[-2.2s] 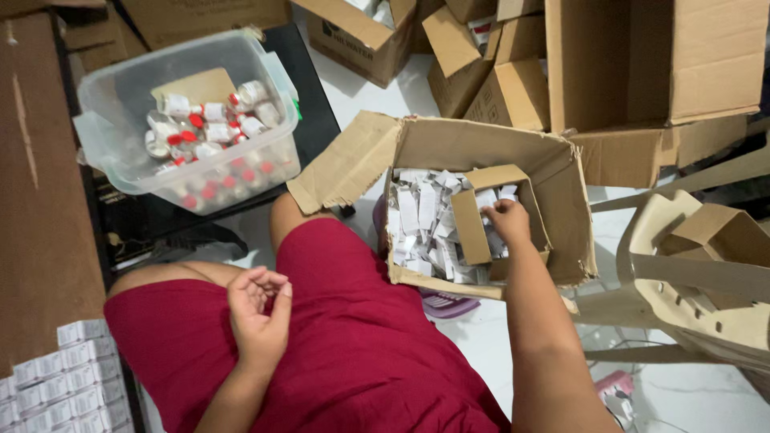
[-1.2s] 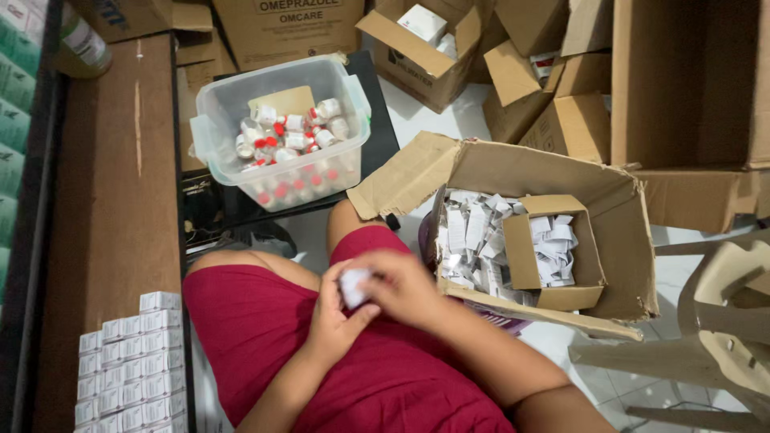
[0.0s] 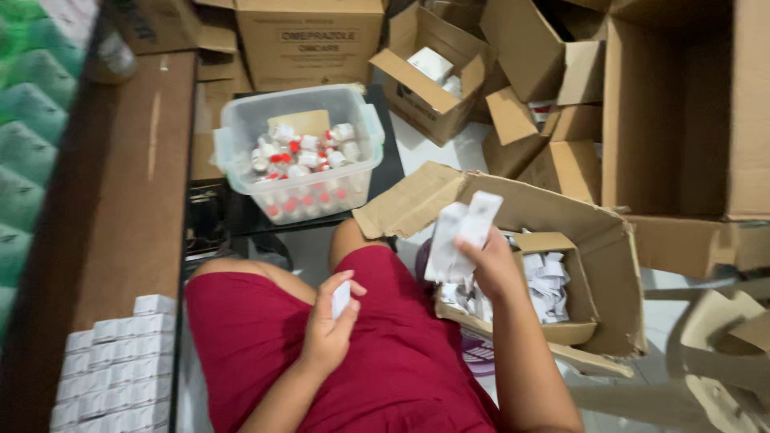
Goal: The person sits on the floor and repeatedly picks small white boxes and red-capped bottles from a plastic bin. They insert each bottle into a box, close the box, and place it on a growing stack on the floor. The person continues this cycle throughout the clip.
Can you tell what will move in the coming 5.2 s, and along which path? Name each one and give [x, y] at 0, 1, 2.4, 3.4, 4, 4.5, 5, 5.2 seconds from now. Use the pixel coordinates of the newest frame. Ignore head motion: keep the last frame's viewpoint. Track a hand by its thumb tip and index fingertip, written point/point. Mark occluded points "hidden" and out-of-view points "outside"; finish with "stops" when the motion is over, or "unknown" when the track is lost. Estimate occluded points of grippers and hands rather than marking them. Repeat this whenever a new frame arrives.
folded white paper leaflet: [340, 298] hidden hidden hidden [323, 325] [315, 328] [318, 307] [311, 314]
small white medicine box: [463, 237] [347, 327] [351, 312] [331, 297] [334, 297] [328, 301] [331, 277] [315, 281]
red-capped glass vial: hidden hidden hidden hidden hidden hidden [384, 219] [376, 285]
left hand: [356, 306]/[351, 276] [377, 332]/[333, 301] [354, 320]/[334, 312] [330, 296]/[306, 272] [317, 290]/[317, 280] [310, 296]/[313, 284] [305, 277]/[320, 274] [282, 278]/[309, 271]
right hand: [459, 242]/[462, 223] [360, 351]/[351, 305] [367, 339]/[363, 313] [354, 339]/[339, 287] [352, 144]/[350, 115] [349, 152]/[347, 144] [385, 235]/[377, 219] [377, 298]/[373, 286]

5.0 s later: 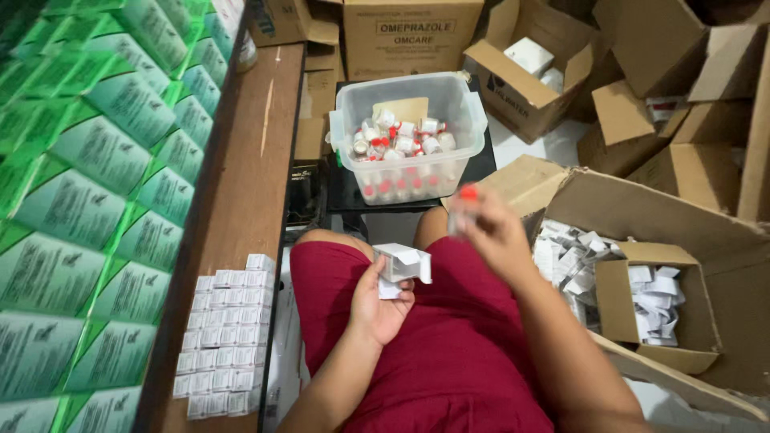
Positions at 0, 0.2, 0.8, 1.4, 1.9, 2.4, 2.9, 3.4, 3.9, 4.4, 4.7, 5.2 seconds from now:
folded white paper leaflet: [389, 289] [384, 293] [386, 295] [393, 302] [391, 299] [398, 304] [417, 277] [425, 272] [429, 281] [409, 281] [416, 279] [423, 273]
small white medicine box: [403, 262] [390, 263] [378, 264] [387, 271] [383, 268] [398, 268] [387, 261] [382, 280] [381, 293] [374, 287] [383, 297] [410, 312]
red-capped glass vial: [463, 209] [450, 272] [417, 292] [420, 313] [420, 303] [416, 312] [434, 283] [440, 277] [444, 278] [429, 284] [432, 272] [429, 263]
left hand: [379, 259]/[394, 258] [361, 256]/[386, 252] [359, 265]/[387, 262] [368, 268]/[400, 268] [360, 266]/[396, 262] [372, 269]/[404, 266] [363, 272]/[390, 259] [363, 277]/[390, 269] [351, 292]/[381, 270] [345, 294]/[369, 266] [355, 303]/[373, 266] [391, 325]/[378, 272]
right hand: [463, 225]/[456, 209] [449, 285]/[448, 273] [411, 316]/[414, 275] [418, 336]/[419, 301] [413, 325]/[418, 295] [407, 336]/[413, 302] [428, 303]/[433, 261] [438, 290]/[440, 247] [433, 307]/[444, 248] [433, 304]/[442, 276] [432, 290]/[447, 266] [431, 278]/[435, 265]

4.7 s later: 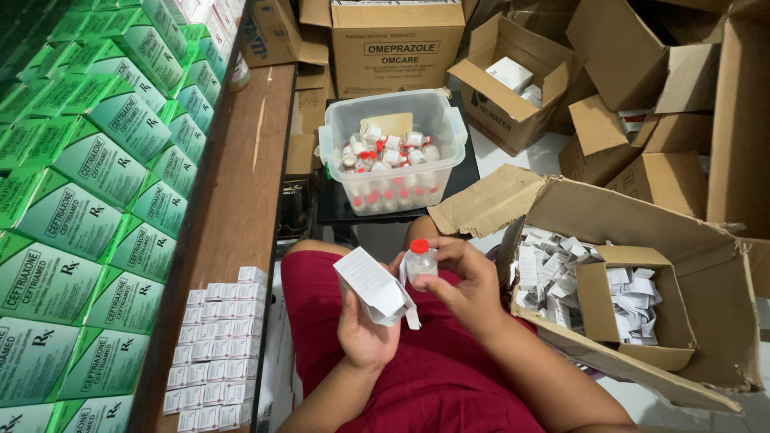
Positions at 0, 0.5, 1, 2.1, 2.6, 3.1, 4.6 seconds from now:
folded white paper leaflet: [404, 269] [412, 265] [418, 265] [421, 269] [422, 262] hidden hidden
small white medicine box: [373, 286] [398, 300] [421, 314] [384, 275] [396, 272] [404, 273] [403, 271]
red-capped glass vial: [420, 262] [418, 255] [421, 255] [425, 258] [428, 252] [434, 254] [405, 278]
left hand: [346, 292]/[363, 257] [380, 312]/[368, 264] [417, 336]/[390, 285] [379, 280]/[356, 257] [388, 285]/[369, 268] [411, 295]/[382, 276] [415, 302]/[389, 270]
right hand: [420, 280]/[434, 256] [419, 269]/[423, 257] [427, 265]/[425, 251] [436, 277]/[442, 263] [432, 267]/[444, 255] [428, 278]/[450, 264] [408, 303]/[406, 264]

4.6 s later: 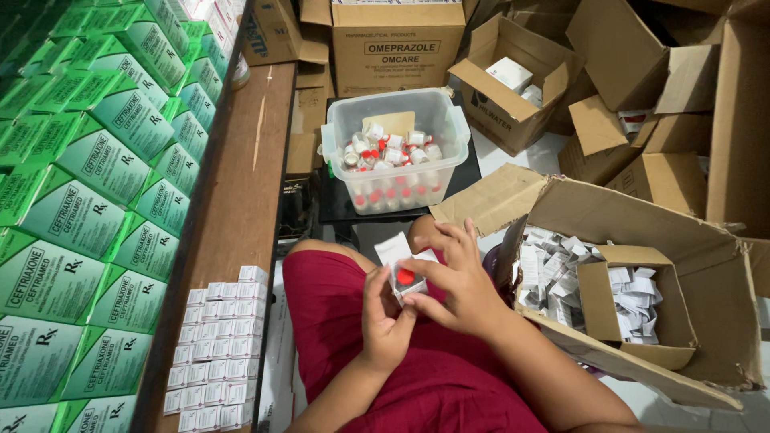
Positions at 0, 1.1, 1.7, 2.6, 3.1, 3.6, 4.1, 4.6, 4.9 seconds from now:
small white medicine box: [404, 269] [414, 283] [371, 264] hidden hidden hidden hidden hidden hidden
folded white paper leaflet: hidden hidden hidden hidden hidden hidden [616, 285] [583, 273] [496, 281]
left hand: [416, 301]/[390, 268] [424, 298]/[393, 255] [381, 278]/[356, 260] [142, 429]/outside [217, 355]/[208, 345] [391, 256]/[394, 253] [462, 265]/[467, 262] [499, 284]/[497, 249] [500, 272]/[501, 271]
right hand: [409, 302]/[407, 262] [426, 276]/[419, 267] [414, 289]/[410, 254] [395, 302]/[381, 282] [386, 303]/[376, 284] [587, 245]/[591, 238] [606, 283]/[609, 283] [599, 281]/[594, 275] [512, 284]/[513, 277]

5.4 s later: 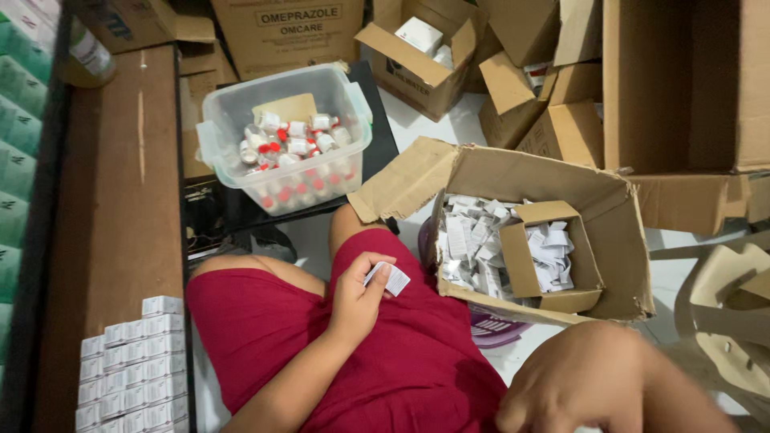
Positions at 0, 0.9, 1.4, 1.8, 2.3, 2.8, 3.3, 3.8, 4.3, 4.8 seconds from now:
folded white paper leaflet: [389, 278] [368, 269] [378, 273] [377, 268] [364, 276] [352, 269] [348, 272] [345, 266] hidden hidden
small white medicine box: hidden hidden hidden hidden hidden hidden [474, 208] [397, 249] [351, 299] [354, 291]
left hand: [387, 266]/[394, 264] [367, 262]/[371, 258] [379, 266]/[382, 259] [374, 264]/[380, 254] [364, 274]/[358, 258] [352, 271]/[345, 256] [346, 272]/[343, 255] [362, 283]/[345, 253] [374, 304]/[347, 268] [374, 304]/[341, 273]
right hand: [520, 301]/[518, 310] [614, 243]/[616, 245] [528, 265]/[520, 247] [555, 224]/[563, 224] [551, 232]/[547, 221] [446, 225]/[452, 207] [467, 199]/[479, 175] [396, 246]/[400, 219] [346, 338]/[361, 297] [365, 306]/[364, 271]

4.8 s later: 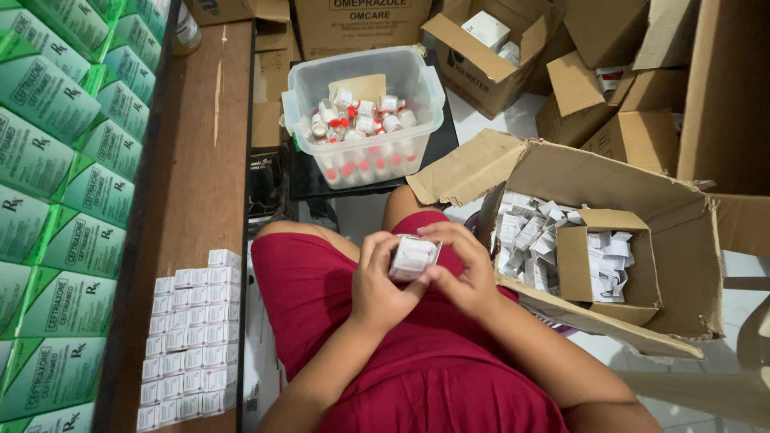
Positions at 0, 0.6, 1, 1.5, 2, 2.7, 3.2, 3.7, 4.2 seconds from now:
small white medicine box: [414, 259] [371, 236] [368, 240] [382, 238] [381, 238] [389, 241] [385, 241] [375, 240] [374, 247]
left hand: [431, 275]/[402, 240] [347, 239]/[389, 233] [345, 241]/[386, 231] [367, 243]/[396, 232] [374, 248]/[401, 233] [379, 247]/[412, 242] [367, 245]/[402, 243] [373, 251]/[393, 244] [372, 260]/[380, 244]
right hand: [425, 272]/[426, 240] [404, 277]/[409, 256] [404, 272]/[397, 257] [401, 277]/[412, 246] [407, 265]/[412, 245] [404, 261]/[404, 241] [433, 242]/[433, 231] [414, 228]/[405, 224] [398, 134]/[397, 126]

